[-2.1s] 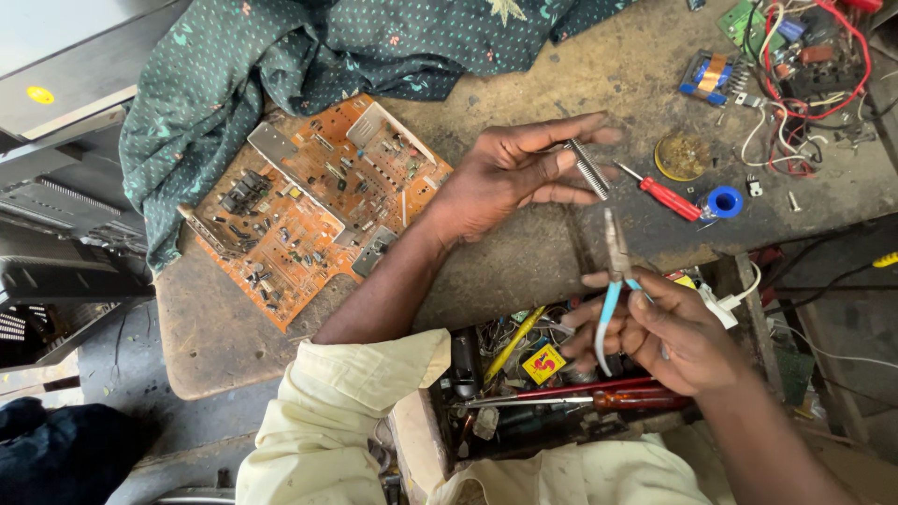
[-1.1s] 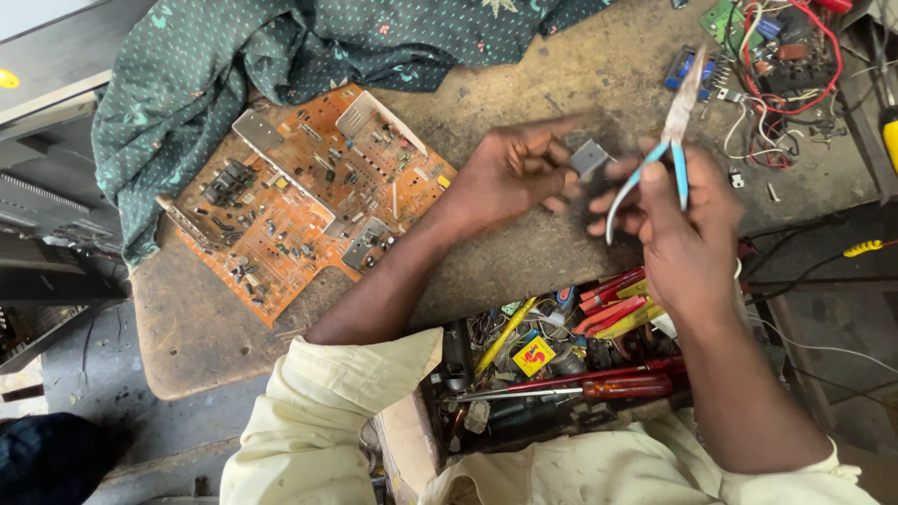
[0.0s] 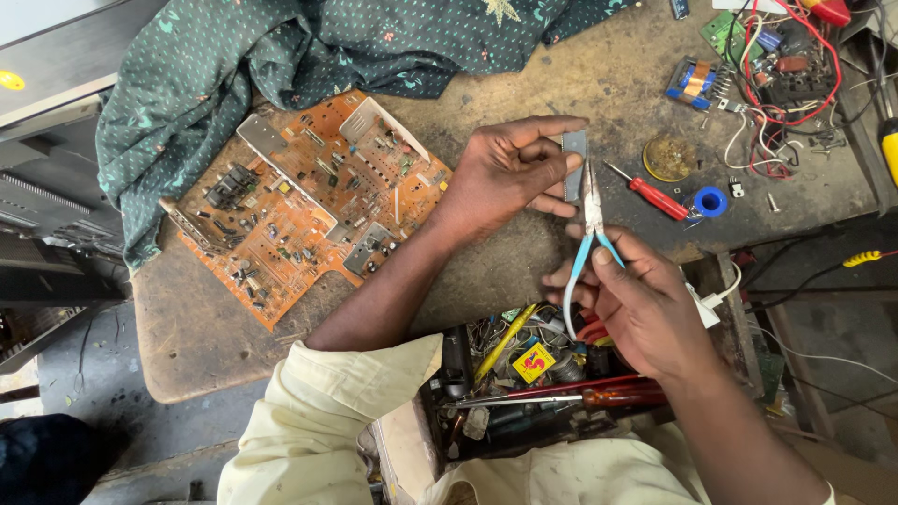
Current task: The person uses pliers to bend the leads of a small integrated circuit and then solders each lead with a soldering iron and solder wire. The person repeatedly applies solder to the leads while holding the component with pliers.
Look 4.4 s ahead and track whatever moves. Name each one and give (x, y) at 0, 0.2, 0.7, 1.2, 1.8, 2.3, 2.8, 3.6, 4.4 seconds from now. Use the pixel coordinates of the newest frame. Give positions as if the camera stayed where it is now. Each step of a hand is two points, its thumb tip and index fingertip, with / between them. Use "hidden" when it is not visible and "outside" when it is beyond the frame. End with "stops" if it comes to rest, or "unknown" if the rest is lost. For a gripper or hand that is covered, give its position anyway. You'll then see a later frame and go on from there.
dark gray integrated circuit chip: (574, 163) (574, 162) (576, 176) (578, 175) (574, 177) (574, 176) (574, 180) (571, 149) (599, 182)
blue-handled needle-nose pliers: (593, 229) (594, 225) (600, 217) (602, 219) (596, 211) (597, 208) (598, 205) (596, 352) (563, 344)
left hand: (571, 164)/(585, 123) (572, 166)/(583, 123) (577, 170)/(591, 137) (577, 171)/(588, 135) (578, 170)/(588, 137) (578, 170)/(590, 135) (579, 174)/(590, 140) (564, 147)/(575, 115) (586, 196)/(594, 178)
right hand: (604, 253)/(573, 234) (605, 249)/(574, 234) (612, 243)/(574, 230) (616, 233)/(585, 243) (616, 230)/(572, 226) (613, 223)/(578, 229) (618, 225)/(578, 226) (598, 373)/(584, 340) (631, 195)/(638, 185)

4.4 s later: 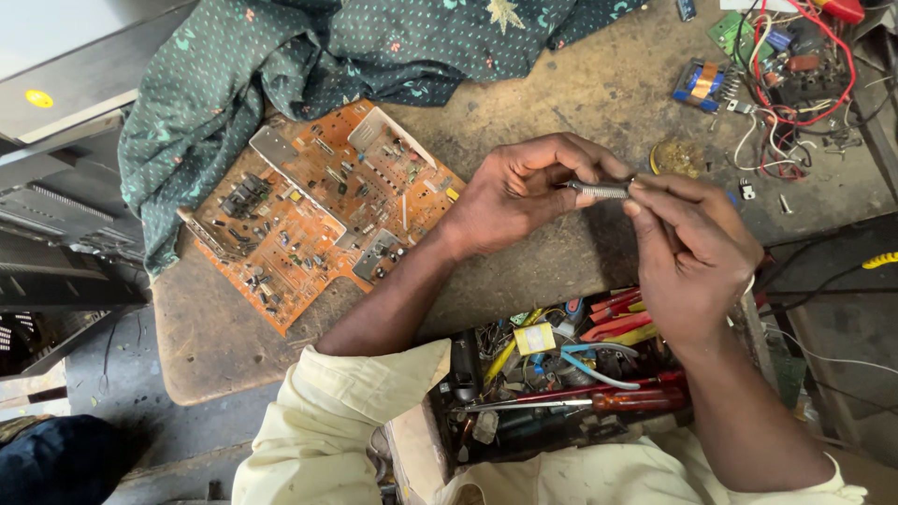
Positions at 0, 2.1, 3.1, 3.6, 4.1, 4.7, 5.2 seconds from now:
yellow-handled soldering iron: hidden outside (776, 294) (774, 295) (765, 297) (783, 300) (769, 299)
left hand: (589, 203)/(596, 185) (586, 232)/(589, 202) (585, 221)/(593, 191) stops
right hand: (634, 202)/(640, 192) outside (824, 335)/(854, 326) (834, 326)/(847, 319) (836, 324)/(832, 327) (861, 330)/(855, 329) (849, 328)/(838, 329)

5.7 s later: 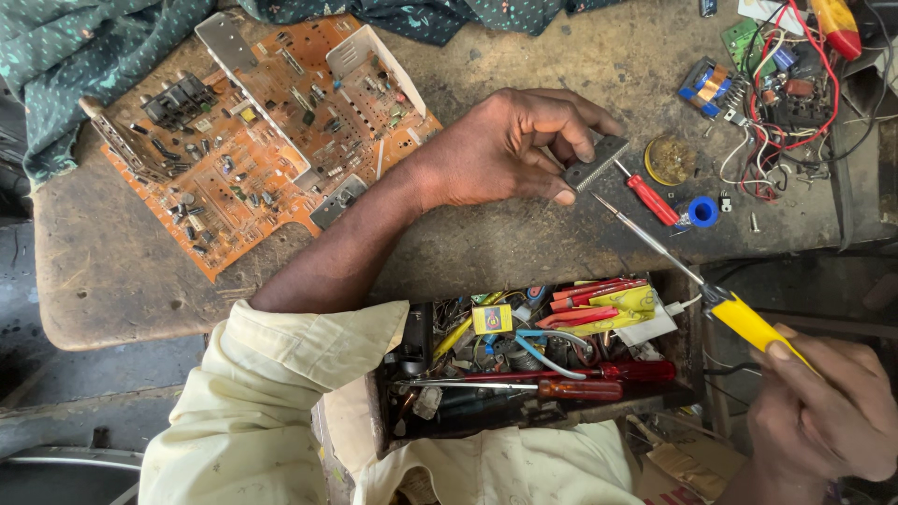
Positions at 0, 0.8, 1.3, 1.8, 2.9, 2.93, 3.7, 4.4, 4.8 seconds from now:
dark gray integrated circuit chip: (596, 161) (596, 162) (586, 154) (580, 151) (577, 116) (577, 115) (564, 106) (572, 116) (572, 117)
yellow-handled soldering iron: (725, 306) (724, 305) outside outside outside stops
round yellow flux tin: (669, 159) (669, 159) (669, 159) (669, 159) (667, 137) (663, 141) (585, 151) (598, 147) (599, 147)
left hand: (571, 198)/(585, 163) (571, 197)/(586, 166) (556, 193)/(573, 153) (557, 193)/(570, 154) (560, 162)/(566, 129) (561, 161)/(567, 126) (562, 150)/(566, 108) (567, 162)/(574, 118) (569, 162)/(576, 117)
right hand: (787, 348)/(775, 347) (776, 345)/(774, 344) outside outside (650, 169)/(698, 106) (643, 171)/(691, 106) (565, 185)/(608, 112) (569, 179)/(620, 111) (566, 181)/(617, 116)

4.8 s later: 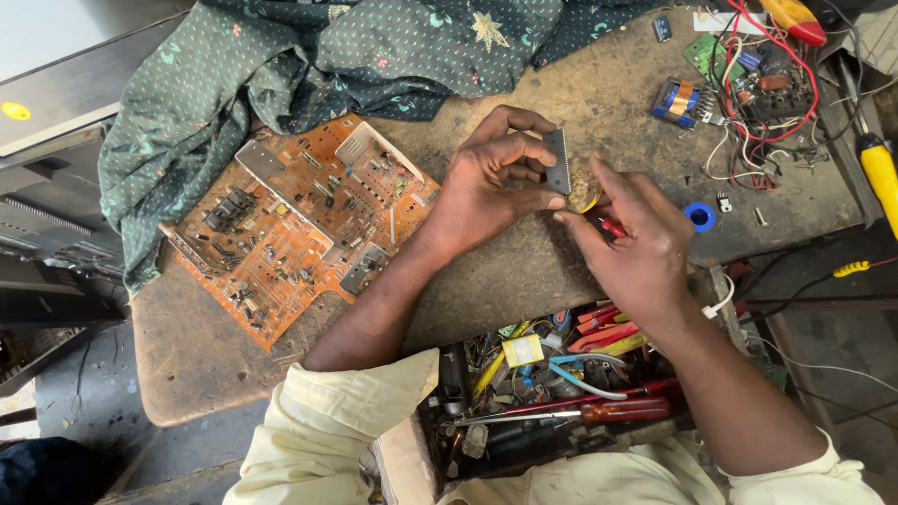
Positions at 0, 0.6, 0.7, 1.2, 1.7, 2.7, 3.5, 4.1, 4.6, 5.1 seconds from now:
dark gray integrated circuit chip: (557, 161) (560, 168) (558, 171) (564, 175) (565, 177) (559, 165) (589, 192) stops
yellow-handled soldering iron: (873, 156) (873, 156) (873, 156) (873, 156) (873, 156) (873, 156) outside outside (780, 302) (766, 298)
round yellow flux tin: (582, 184) (581, 185) (579, 187) (589, 178) (586, 181) (592, 186) (601, 201) stops
left hand: (563, 199)/(560, 161) (560, 208)/(564, 170) (557, 211)/(561, 171) (562, 216)/(567, 175) (561, 217)/(567, 174) (557, 208)/(563, 160) (559, 228)/(585, 186) (561, 223)/(586, 183) stops
right hand: (565, 216)/(593, 155) (565, 215)/(589, 156) (566, 216)/(588, 159) (581, 208)/(601, 153) (579, 210)/(596, 155) (576, 211)/(608, 162) outside outside (828, 339)/(853, 331) (799, 333)/(832, 318)

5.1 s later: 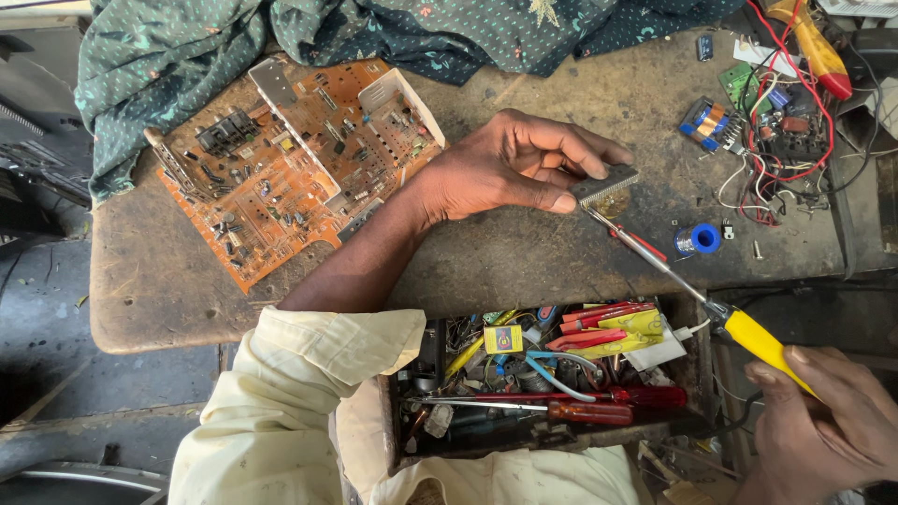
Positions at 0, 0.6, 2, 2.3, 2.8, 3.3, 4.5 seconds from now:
yellow-handled soldering iron: (734, 324) (726, 327) (734, 324) (737, 325) (736, 325) (739, 329) (782, 322)
right hand: (755, 362)/(787, 353) (757, 394)/(767, 357) (778, 392)/(773, 360) (785, 397)/(774, 365) (773, 397)/(773, 359) (772, 399)/(775, 362) (810, 394)/(826, 384)

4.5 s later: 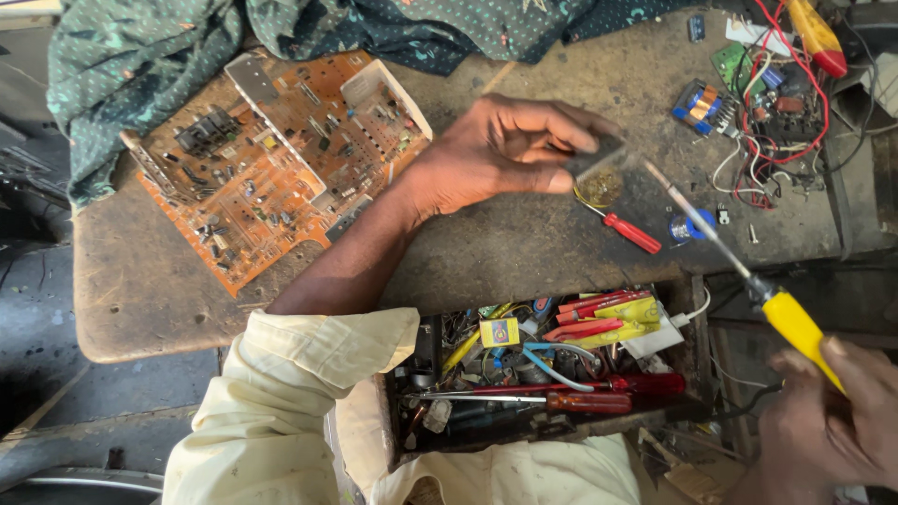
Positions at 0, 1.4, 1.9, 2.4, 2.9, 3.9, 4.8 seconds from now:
yellow-handled soldering iron: (776, 304) (719, 304) (716, 303) (724, 309) (718, 305) (719, 305) (737, 304)
right hand: (805, 375)/(821, 365) (748, 369)/(756, 334) (755, 357)/(776, 337) (751, 351)/(771, 340) (750, 347)/(774, 331) (758, 343)/(773, 332) (764, 351)/(787, 333)

